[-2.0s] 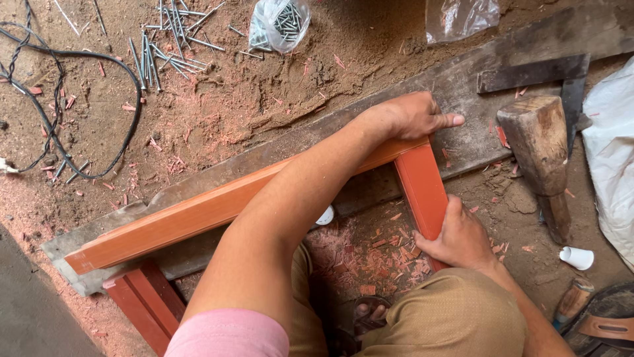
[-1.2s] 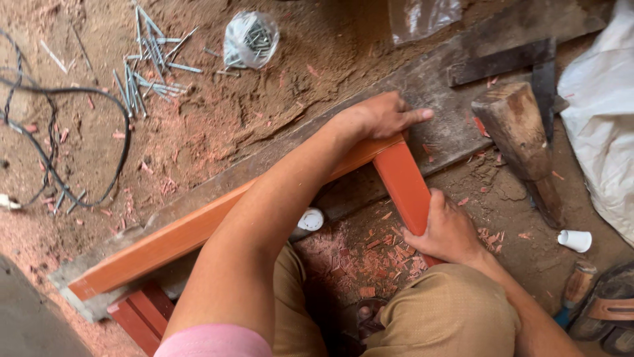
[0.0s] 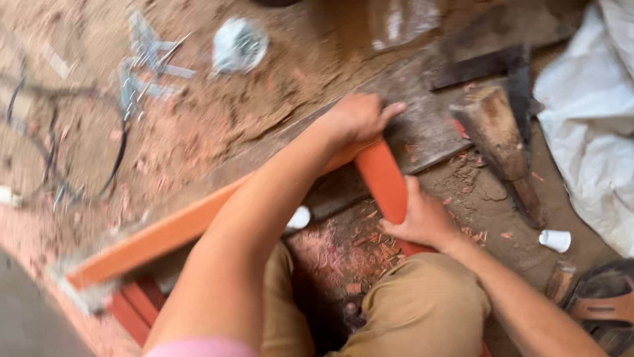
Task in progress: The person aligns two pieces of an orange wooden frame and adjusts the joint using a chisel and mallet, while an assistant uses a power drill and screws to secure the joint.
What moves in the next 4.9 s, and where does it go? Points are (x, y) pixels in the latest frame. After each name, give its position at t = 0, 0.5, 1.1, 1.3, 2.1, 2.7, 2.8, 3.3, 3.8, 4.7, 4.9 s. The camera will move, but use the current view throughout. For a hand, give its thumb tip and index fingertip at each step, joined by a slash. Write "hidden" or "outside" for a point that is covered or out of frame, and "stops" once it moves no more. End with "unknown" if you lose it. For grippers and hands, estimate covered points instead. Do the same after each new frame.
light orange wooden rail with notched ends: (220, 206) (204, 262) (215, 250) (224, 257) (228, 260) (226, 260) (226, 260) (213, 248) (212, 235) (208, 263) (202, 258)
long red-orange wooden frame piece: (392, 198) (416, 266) (423, 268) (428, 271) (432, 267) (432, 266) (432, 266) (426, 259) (422, 255) (436, 267) (448, 251)
left hand: (401, 106)/(374, 118) (376, 139)/(349, 101) (336, 180)/(307, 159) (337, 182)/(309, 161) (341, 177)/(306, 158) (340, 176)/(305, 158) (340, 176)/(305, 159) (338, 173)/(306, 154) (338, 173)/(308, 153) (334, 183)/(302, 154) (329, 184)/(298, 149)
right hand: (382, 224)/(405, 177) (385, 230)/(406, 167) (386, 212)/(404, 162) (387, 211)/(409, 165) (390, 207)/(410, 164) (390, 206)/(412, 161) (390, 206)/(413, 160) (389, 203)/(408, 161) (390, 203)/(409, 159) (407, 201)/(433, 165) (422, 186)/(453, 153)

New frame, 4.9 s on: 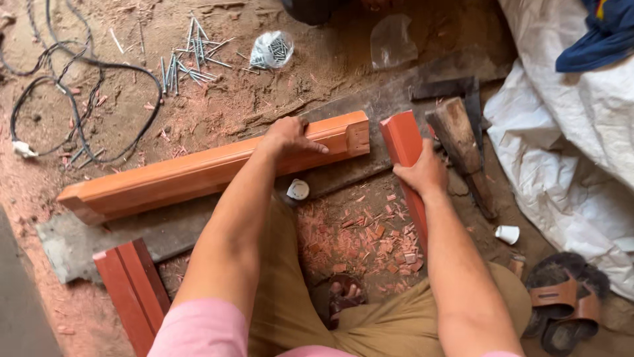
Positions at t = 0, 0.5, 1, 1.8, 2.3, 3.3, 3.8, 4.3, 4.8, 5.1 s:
light orange wooden rail with notched ends: (216, 169) (231, 157) (232, 173) stops
long red-orange wooden frame piece: (416, 203) (418, 196) (428, 213) stops
chisel with wooden handle and blue blade: (516, 270) (516, 270) (516, 270) (516, 270) (507, 312) (356, 129) (326, 104) (382, 84) (402, 106) (398, 110)
wooden mallet: (461, 149) (461, 149) (461, 149) (461, 149) (461, 149) (461, 149) (469, 151) (569, 271) (531, 239) (522, 234)
left hand: (324, 154)/(301, 131) (324, 167)/(293, 120) (242, 231)/(228, 209) (265, 279)/(233, 235) (260, 241)/(236, 221) (325, 113)/(335, 104) (317, 100)/(332, 88) (398, 100)/(396, 77) (424, 114)/(399, 117) (422, 120)/(410, 118)
right hand: (397, 168)/(421, 144) (400, 165)/(427, 140) (466, 206)/(470, 186) (506, 291)/(499, 275) (495, 299)/(508, 317) (488, 208)/(507, 204) (483, 205)/(510, 192) (556, 288)/(555, 278) (519, 305)/(524, 291) (513, 300)/(515, 287)

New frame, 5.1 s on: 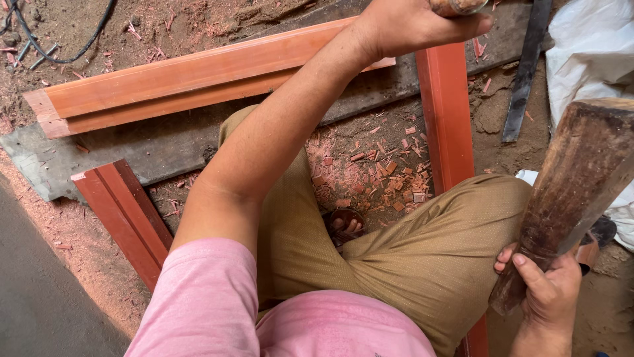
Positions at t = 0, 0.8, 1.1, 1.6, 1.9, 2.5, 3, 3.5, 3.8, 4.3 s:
chisel with wooden handle and blue blade: (456, 7) (449, 10) (449, 6) (448, 14) (443, 11) (446, 4) (450, 11) (449, 10) (444, 12) outside
left hand: (487, 27)/(467, 23) (472, 23)/(438, 22) (470, 14)/(450, 24) (469, 30)/(454, 31) (466, 27)/(452, 25) (461, 13)/(444, 22) (458, 34)/(456, 26) (464, 31)/(461, 19) (459, 36)/(458, 23) (461, 51)/(470, 30)
right hand: (519, 254)/(524, 241) (518, 257)/(521, 243) (519, 257)/(520, 241) (519, 256)/(522, 243) (518, 257)/(520, 239) (530, 258)/(522, 246) (552, 221)/(577, 206) (522, 203)/(629, 168) (503, 166)/(617, 140) (471, 174)/(573, 127)

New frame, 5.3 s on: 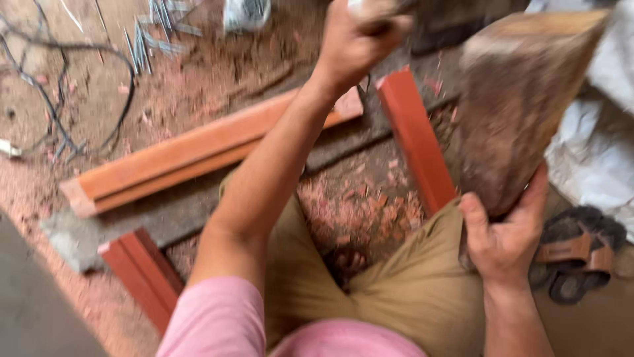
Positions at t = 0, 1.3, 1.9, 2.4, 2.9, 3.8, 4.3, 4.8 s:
chisel with wooden handle and blue blade: (369, 25) hidden (363, 28) (369, 18) (372, 46) (345, 43) (281, 123) (230, 226)
wooden mallet: (510, 129) (475, 121) (505, 123) (493, 113) (506, 92) (460, 81) (464, 46) (439, 74)
left hand: (390, 14)/(381, 29) (386, 91)/(393, 74) outside/(364, 4) (407, 15)/(387, 24) (404, 38)/(379, 50) (373, 27)/(370, 49) (326, 113)/(299, 114) (269, 201)/(257, 199)
right hand: (460, 198)/(525, 163) (439, 187)/(501, 130) (463, 177)/(496, 143) (446, 176)/(482, 139) (453, 187)/(507, 140) (425, 167)/(473, 104) (455, 98)/(492, 56) (343, 114)/(347, 77)

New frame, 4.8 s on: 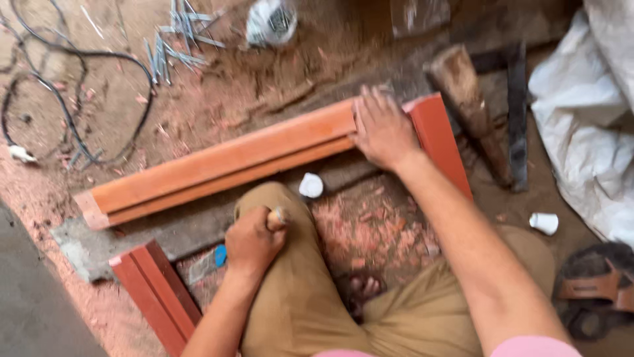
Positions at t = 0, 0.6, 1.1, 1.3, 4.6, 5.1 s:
chisel with wooden handle and blue blade: (241, 246) (247, 242) (237, 242) (270, 184) (433, 54) hidden
left hand: (280, 220)/(268, 218) (283, 210)/(271, 215) (287, 216)/(274, 211) (282, 194)/(271, 174) (477, 44)/(463, 48) (458, 64)/(452, 62)
right hand: (354, 130)/(359, 93) (367, 180)/(374, 159) (340, 181)/(339, 126) (365, 198)/(364, 159) unknown

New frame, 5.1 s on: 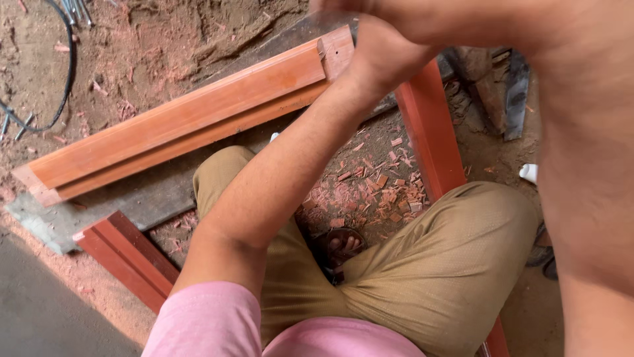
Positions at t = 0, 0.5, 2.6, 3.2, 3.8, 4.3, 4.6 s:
chisel with wooden handle and blue blade: hidden hidden (427, 44) (140, 58) (225, 44) (250, 67) (248, 66)
left hand: (460, 18)/(453, 16) (470, 33)/(460, 16) (501, 47)/(481, 16) (180, 28)/(155, 17) (239, 17)/(241, 25) (272, 44)/(280, 57) (283, 42)/(277, 57)

